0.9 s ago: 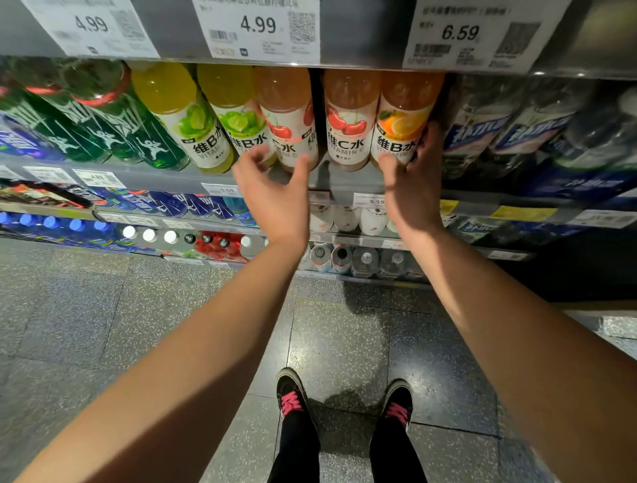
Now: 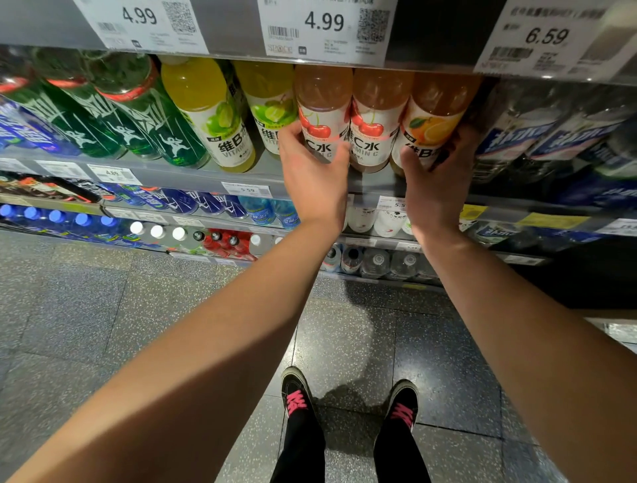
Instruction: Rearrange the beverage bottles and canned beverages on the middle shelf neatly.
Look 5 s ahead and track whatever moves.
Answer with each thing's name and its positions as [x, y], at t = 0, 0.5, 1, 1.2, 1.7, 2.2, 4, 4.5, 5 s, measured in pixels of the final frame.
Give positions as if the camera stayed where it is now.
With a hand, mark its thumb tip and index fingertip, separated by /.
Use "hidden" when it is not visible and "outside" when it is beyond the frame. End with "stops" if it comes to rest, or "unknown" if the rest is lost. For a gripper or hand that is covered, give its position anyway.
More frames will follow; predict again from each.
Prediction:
orange drink bottle with orange-fruit label: [433, 121] [433, 121] [436, 124] [436, 125] [437, 123] [429, 144] stops
yellow drink bottle with lime label: [211, 115] [211, 115] [211, 115] [211, 115] [211, 115] [211, 118] [249, 117] stops
green sports drink bottle with red ring: [151, 110] [151, 110] [151, 110] [151, 110] [151, 110] [151, 110] [151, 110] [168, 110] [169, 106]
green sports drink bottle with red ring: [99, 108] [99, 108] [99, 108] [99, 108] [99, 108] [99, 108] [99, 108] [110, 98] [110, 97]
left hand: [344, 143]/[306, 131] [350, 138]/[304, 123] [348, 142]/[308, 128] [342, 156]/[308, 142] [371, 174]/[355, 137] [258, 164]/[217, 154] [130, 172]/[112, 154] [136, 132]/[100, 102] [143, 133]/[108, 106]
right hand: [406, 147]/[447, 129] [401, 143]/[457, 127] [401, 149]/[462, 132] [400, 147]/[460, 131] [414, 159]/[459, 133] [372, 174]/[395, 160] [173, 173]/[194, 149] [158, 151]/[200, 125] [154, 140]/[195, 125]

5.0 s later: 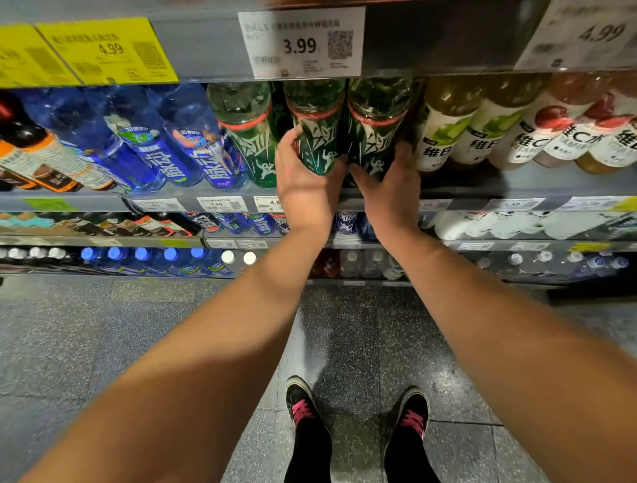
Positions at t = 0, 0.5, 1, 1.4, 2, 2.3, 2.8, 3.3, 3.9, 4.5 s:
green sports drink bottle with red ring: [376, 127] [383, 128] [386, 128] [385, 131] [386, 132] [388, 136] [366, 136] stops
green sports drink bottle with red ring: [317, 124] [319, 127] [328, 135] stops
green sports drink bottle with red ring: [249, 132] [249, 132] [249, 132] [255, 128] [269, 136] [275, 142] [305, 141] stops
blue drink bottle with peach label: [202, 137] [202, 137] [202, 137] [202, 137] [202, 137] [202, 137] [202, 137] [213, 136] [224, 137] [220, 142]
left hand: [340, 158]/[300, 134] [343, 162]/[310, 145] [289, 185]/[262, 171] [292, 159]/[246, 149] [297, 166]/[259, 156] [296, 173]/[258, 152] [176, 177]/[139, 165] [188, 165]/[144, 152] [188, 163]/[150, 147] [156, 178]/[115, 171]
right hand: [352, 163]/[388, 144] [356, 163]/[398, 143] [351, 161]/[402, 135] [357, 163]/[405, 143] [359, 165]/[406, 146] [355, 169]/[406, 145] [198, 184]/[232, 164] [200, 175]/[245, 146] [206, 169]/[250, 147] [206, 175]/[254, 151]

